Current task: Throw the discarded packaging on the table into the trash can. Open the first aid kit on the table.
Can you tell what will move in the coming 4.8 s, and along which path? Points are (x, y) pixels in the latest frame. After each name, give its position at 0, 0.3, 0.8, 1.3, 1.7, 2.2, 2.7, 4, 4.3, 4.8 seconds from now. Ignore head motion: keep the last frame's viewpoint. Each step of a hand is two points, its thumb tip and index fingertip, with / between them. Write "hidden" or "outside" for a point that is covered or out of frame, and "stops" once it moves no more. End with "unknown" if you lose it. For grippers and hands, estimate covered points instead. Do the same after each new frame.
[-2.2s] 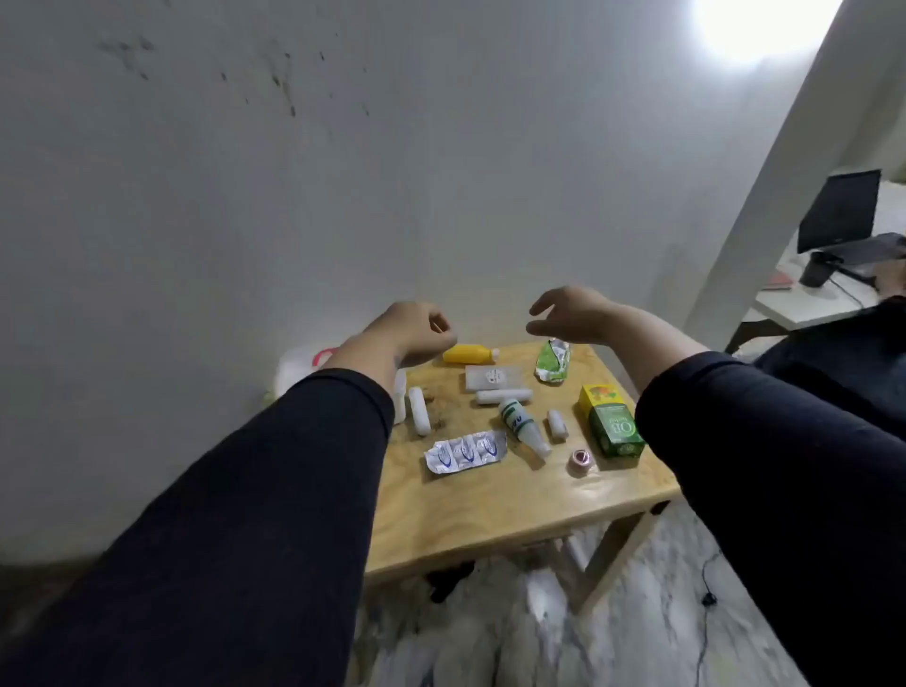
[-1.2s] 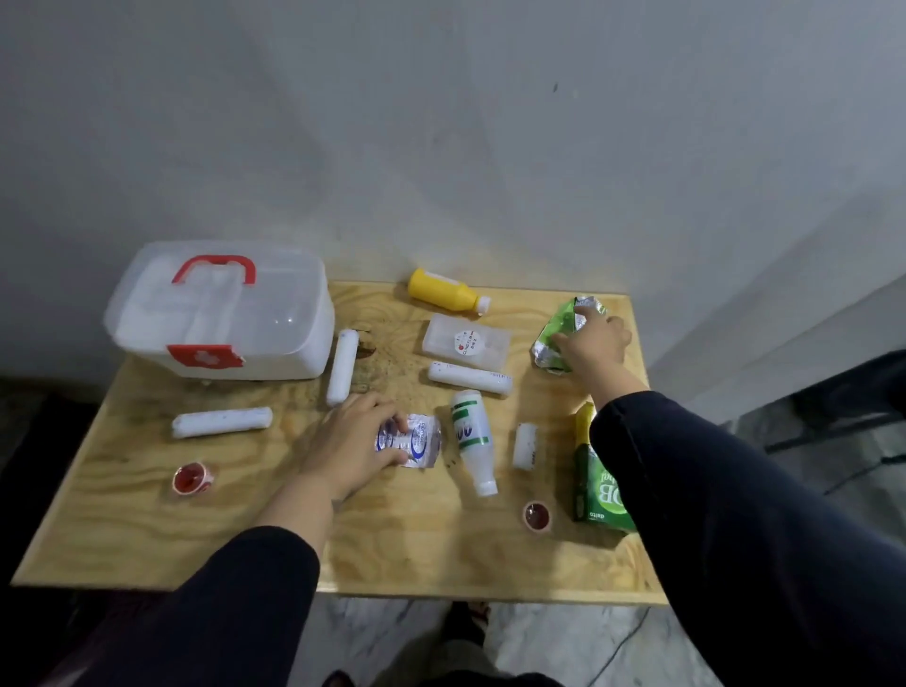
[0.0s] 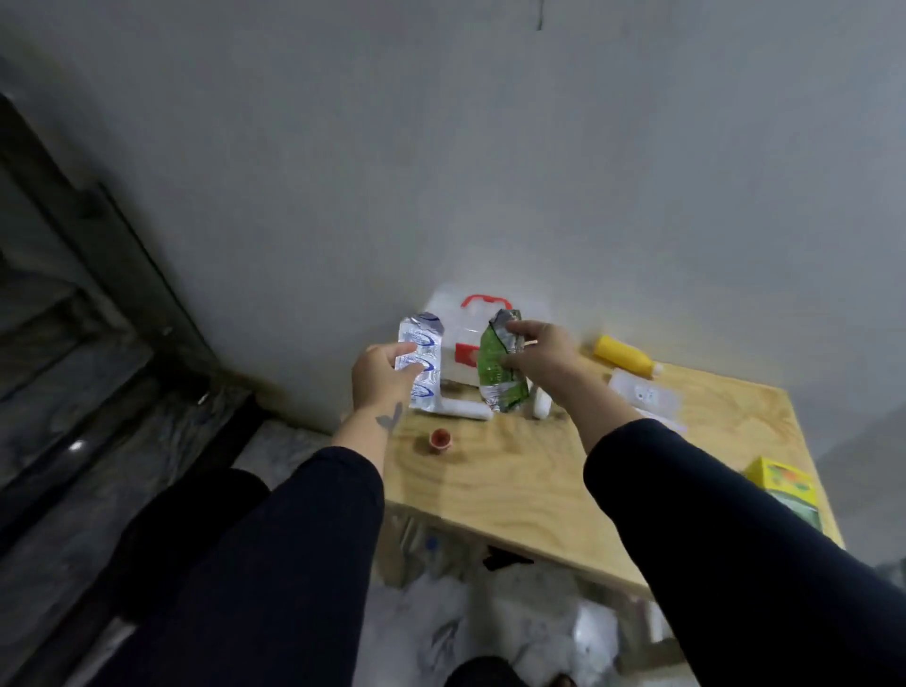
silver and blue foil wrapper: (420, 361) (268, 393) (141, 487) (139, 531) hidden hidden hidden hidden hidden hidden
green foil wrapper: (501, 361) (340, 386) (181, 452) (162, 504) (165, 524) hidden hidden hidden hidden hidden
left hand: (418, 363)/(413, 346) (262, 398)/(257, 380) (130, 491)/(123, 486) (136, 539)/(135, 527) (132, 523)/(130, 514) (177, 372)/(182, 358) (385, 308)/(399, 291) (446, 336)/(466, 295) (451, 307)/(466, 270) (461, 235)/(472, 216)
right hand: (504, 365)/(509, 331) (343, 388)/(349, 350) (185, 448)/(183, 427) (165, 497)/(160, 483) (168, 490)/(168, 477) (226, 373)/(226, 354) (431, 318)/(431, 296) (477, 373)/(472, 342) (476, 337)/(474, 308) (498, 333)/(533, 311)

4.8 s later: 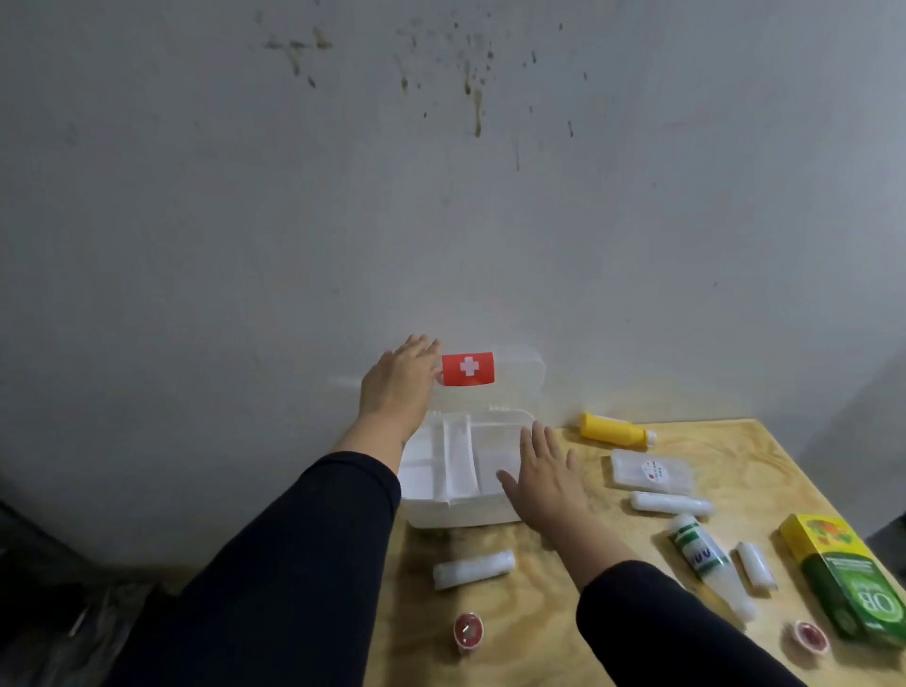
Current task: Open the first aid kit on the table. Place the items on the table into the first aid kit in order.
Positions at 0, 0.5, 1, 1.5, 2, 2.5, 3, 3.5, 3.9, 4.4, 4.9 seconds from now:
green and yellow medicine box: (847, 578) (847, 578) (847, 578) (847, 578) (866, 578) (814, 482) (580, 438) (499, 433) (483, 448) (473, 462) (480, 470)
left hand: (429, 360)/(432, 332) (432, 355)/(433, 315) (575, 512)/(577, 474) (803, 630)/(770, 586) (816, 599)/(777, 572) (770, 522)/(719, 488) (536, 486)/(509, 449) (482, 494)/(447, 446) (472, 493)/(429, 435) (484, 501)/(433, 446) (479, 498)/(429, 447)
right hand: (500, 462)/(526, 421) (511, 462)/(532, 423) (634, 523)/(638, 502) outside/(905, 645) (859, 622)/(882, 604) (857, 514)/(846, 475) (612, 444)/(598, 403) (526, 434)/(514, 398) (501, 449)/(489, 414) (490, 469)/(472, 446) (521, 443)/(507, 423)

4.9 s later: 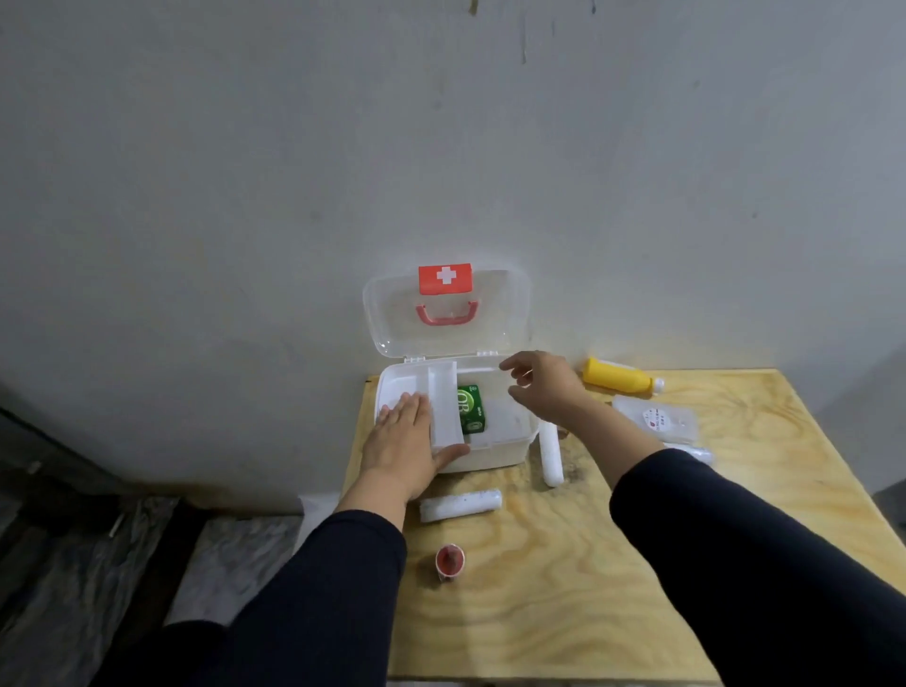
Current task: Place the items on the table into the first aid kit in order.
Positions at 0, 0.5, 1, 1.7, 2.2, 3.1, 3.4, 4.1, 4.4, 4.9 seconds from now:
small clear plastic case: (655, 419) (655, 419) (650, 416) (522, 380) (472, 401) stops
yellow bottle with white cap: (620, 375) (620, 375) (620, 375) (620, 375) (620, 375) (620, 375) (620, 375) (625, 370) (659, 372) (527, 357)
left hand: (468, 440)/(422, 387) (470, 442)/(426, 390) (474, 442)/(425, 390) (455, 434)/(399, 373) (447, 442)/(384, 366) (523, 389)/(516, 378) (575, 387)/(567, 380) (593, 403)/(583, 417) (584, 381)/(576, 372) (483, 418)/(475, 392)
right hand: (517, 386)/(504, 365) (688, 421)/(666, 412) (676, 436)/(663, 417) (547, 391)/(530, 358) (474, 408)/(467, 379) (586, 377)/(571, 364) (668, 392)/(650, 379) (666, 376)/(654, 361) (663, 347)/(651, 332) (541, 320)/(535, 307)

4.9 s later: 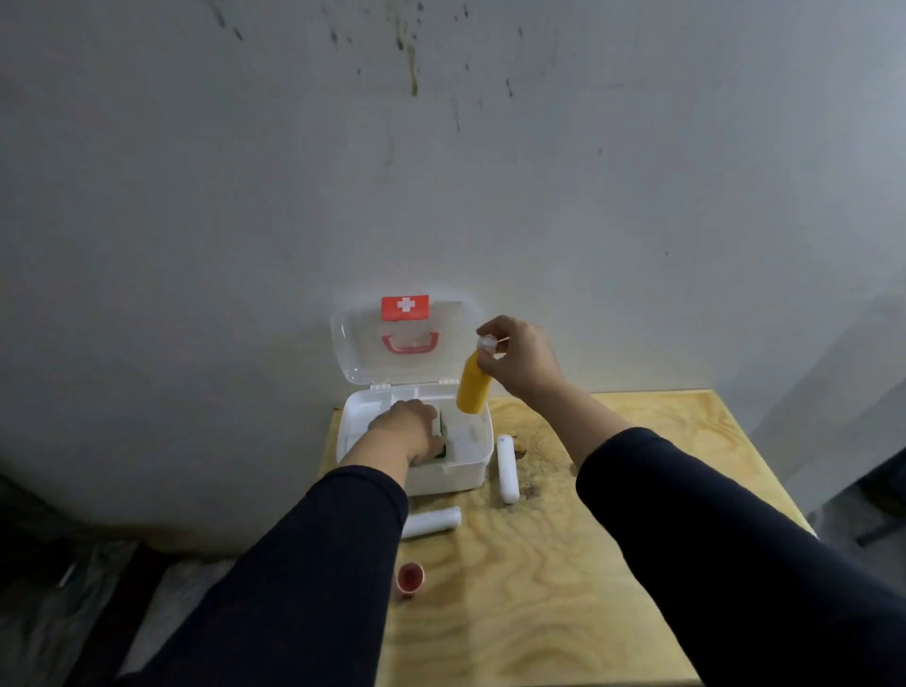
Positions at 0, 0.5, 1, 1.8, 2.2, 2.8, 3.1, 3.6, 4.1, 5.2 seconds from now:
yellow bottle with white cap: (476, 378) (461, 423) (463, 414) stops
white bottle with green label: hidden hidden hidden (642, 508) (635, 513) (476, 420) (464, 432) stops
long white bandage roll: (610, 466) (610, 466) (610, 466) (610, 466) (610, 466) (610, 466) (610, 466) (610, 466) (610, 466) (539, 458)
left hand: (438, 437)/(432, 414) (424, 449)/(426, 420) (487, 399)/(486, 398) (599, 544)/(583, 558) (578, 533)/(562, 519) (449, 453)/(431, 424) (439, 455)/(419, 419) (446, 415)/(446, 394) (545, 428)/(551, 422) (510, 388)/(511, 379)
right hand: (485, 345)/(481, 333) (470, 403)/(457, 387) (561, 431)/(548, 415) (676, 543)/(658, 501) (639, 487)/(630, 474) (479, 388)/(476, 372) (470, 415)/(463, 396) (483, 417)/(481, 402) (603, 441)/(586, 430) (517, 450)/(523, 439)

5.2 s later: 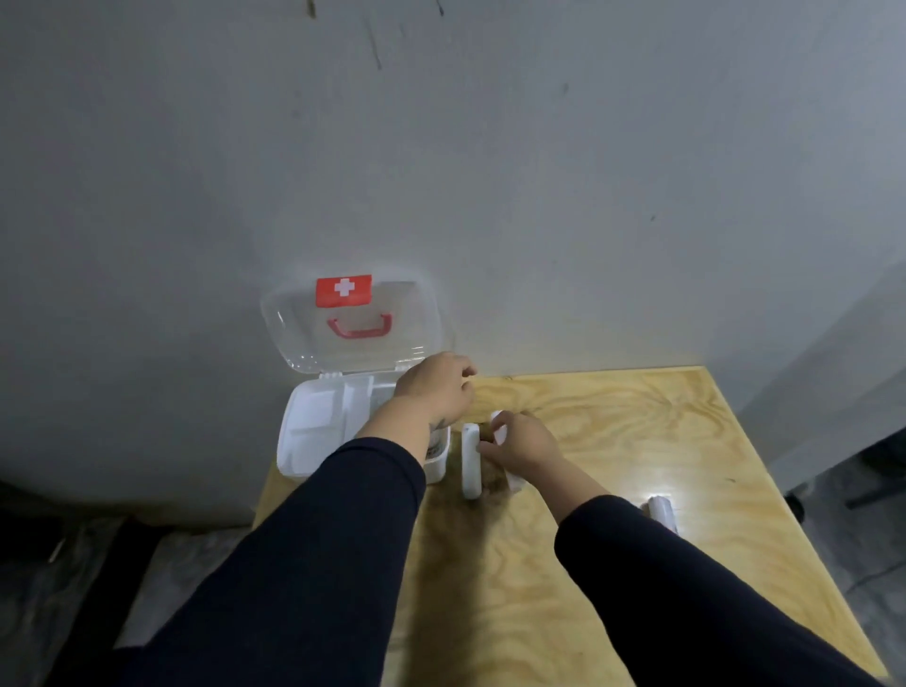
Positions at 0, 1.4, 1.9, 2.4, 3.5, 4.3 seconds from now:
long white bandage roll: (505, 449) (369, 376) (390, 408) (389, 420) stops
long white bandage roll: (471, 460) (350, 387) (393, 439) (383, 446) stops
long white bandage roll: (377, 523) (377, 523) (377, 523) (355, 527) (680, 483) (546, 403)
short white bandage roll: (661, 513) (661, 513) (661, 513) (661, 513) (661, 513) (531, 435)
left hand: (469, 378)/(473, 366) (380, 446)/(350, 394) (371, 448)/(343, 390) (337, 464)/(316, 410) (581, 487)/(575, 477) (474, 433)/(479, 411)
right hand: (481, 443)/(490, 428) (339, 397)/(352, 342) (377, 423)/(369, 381) (364, 533)/(342, 527) (654, 499)/(664, 485) (523, 430)/(529, 406)

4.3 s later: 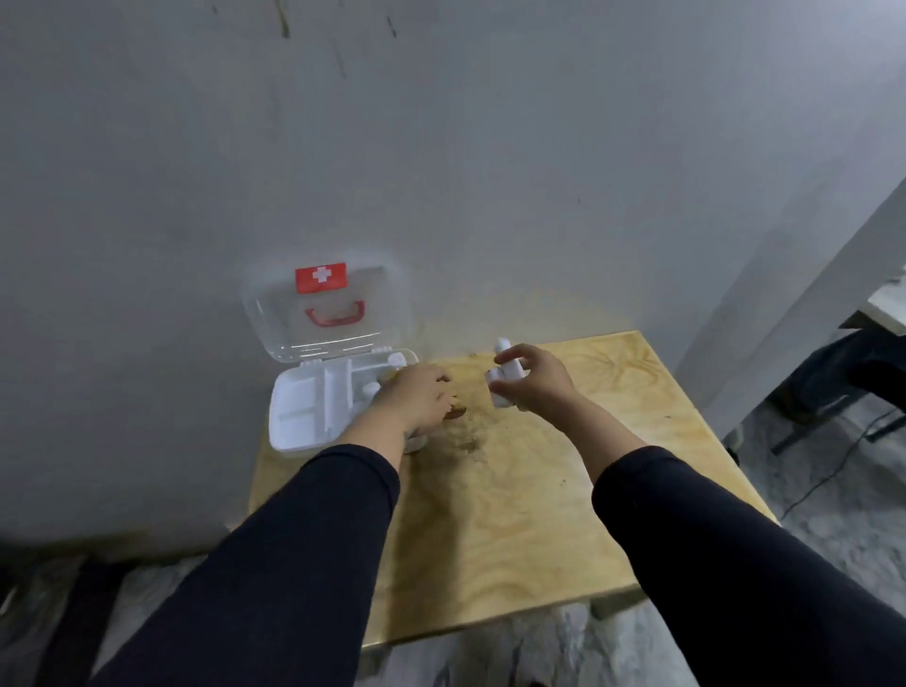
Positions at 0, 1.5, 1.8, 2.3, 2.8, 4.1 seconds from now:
long white bandage roll: (508, 360) (327, 410) stops
short white bandage roll: (498, 388) hidden hidden (284, 428) stops
red and white tape roll: (643, 504) (643, 504) (643, 504) (643, 504) (643, 499) (302, 376)
left hand: (449, 392)/(451, 376) (297, 453)/(267, 407) (298, 454)/(270, 409) (437, 435)/(438, 414) (572, 521)/(568, 504) (298, 433)/(262, 395)
right hand: (491, 382)/(494, 363) (324, 469)/(316, 469) (345, 553)/(338, 536) (504, 480)/(495, 468) (649, 497)/(634, 483) (296, 385)/(293, 374)

